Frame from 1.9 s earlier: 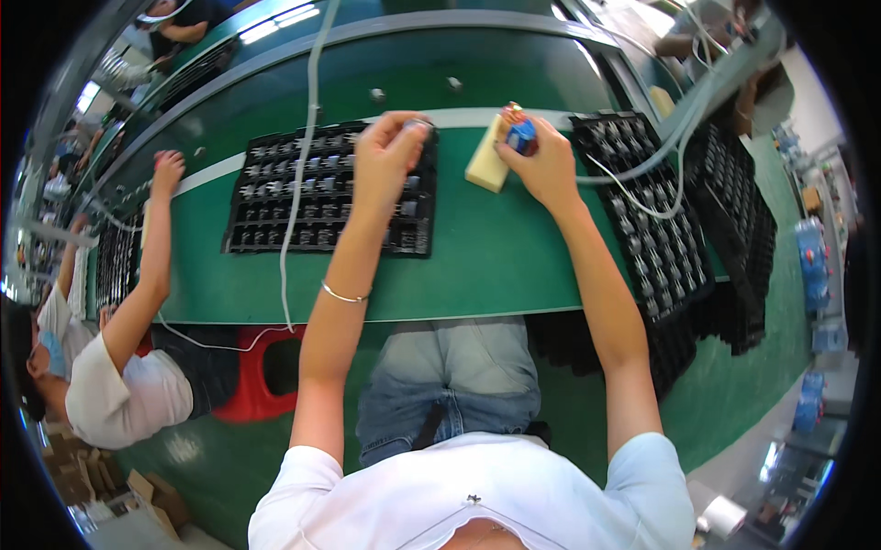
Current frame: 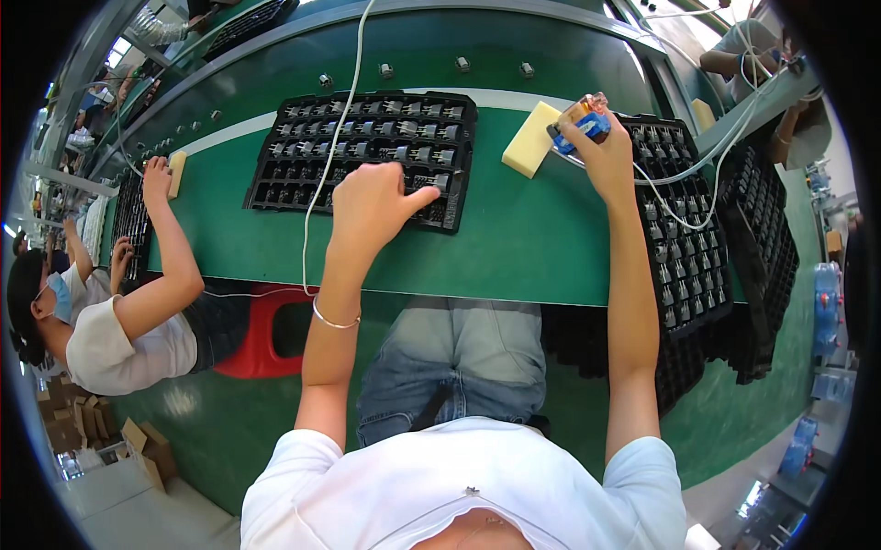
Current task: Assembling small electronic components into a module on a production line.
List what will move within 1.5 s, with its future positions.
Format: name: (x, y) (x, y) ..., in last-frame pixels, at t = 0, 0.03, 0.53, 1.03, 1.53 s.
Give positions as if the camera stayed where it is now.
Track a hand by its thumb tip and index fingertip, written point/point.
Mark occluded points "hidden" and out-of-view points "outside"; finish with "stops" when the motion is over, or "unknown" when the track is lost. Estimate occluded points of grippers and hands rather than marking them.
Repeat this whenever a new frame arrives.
blue and orange handheld tool with hose: (584, 125) (584, 127) (567, 127) (563, 127) (556, 104)
small metal electronic component: hidden hidden (448, 157) (487, 102) (472, 98)
left hand: (436, 187)/(401, 195) (429, 193)/(394, 202) (451, 165)/(431, 154) (497, 105)/(493, 102) (482, 98)/(482, 109)
right hand: (560, 127)/(571, 112) (561, 126)/(577, 108) (544, 134)/(563, 115) (541, 136)/(560, 115) (541, 113)/(556, 106)

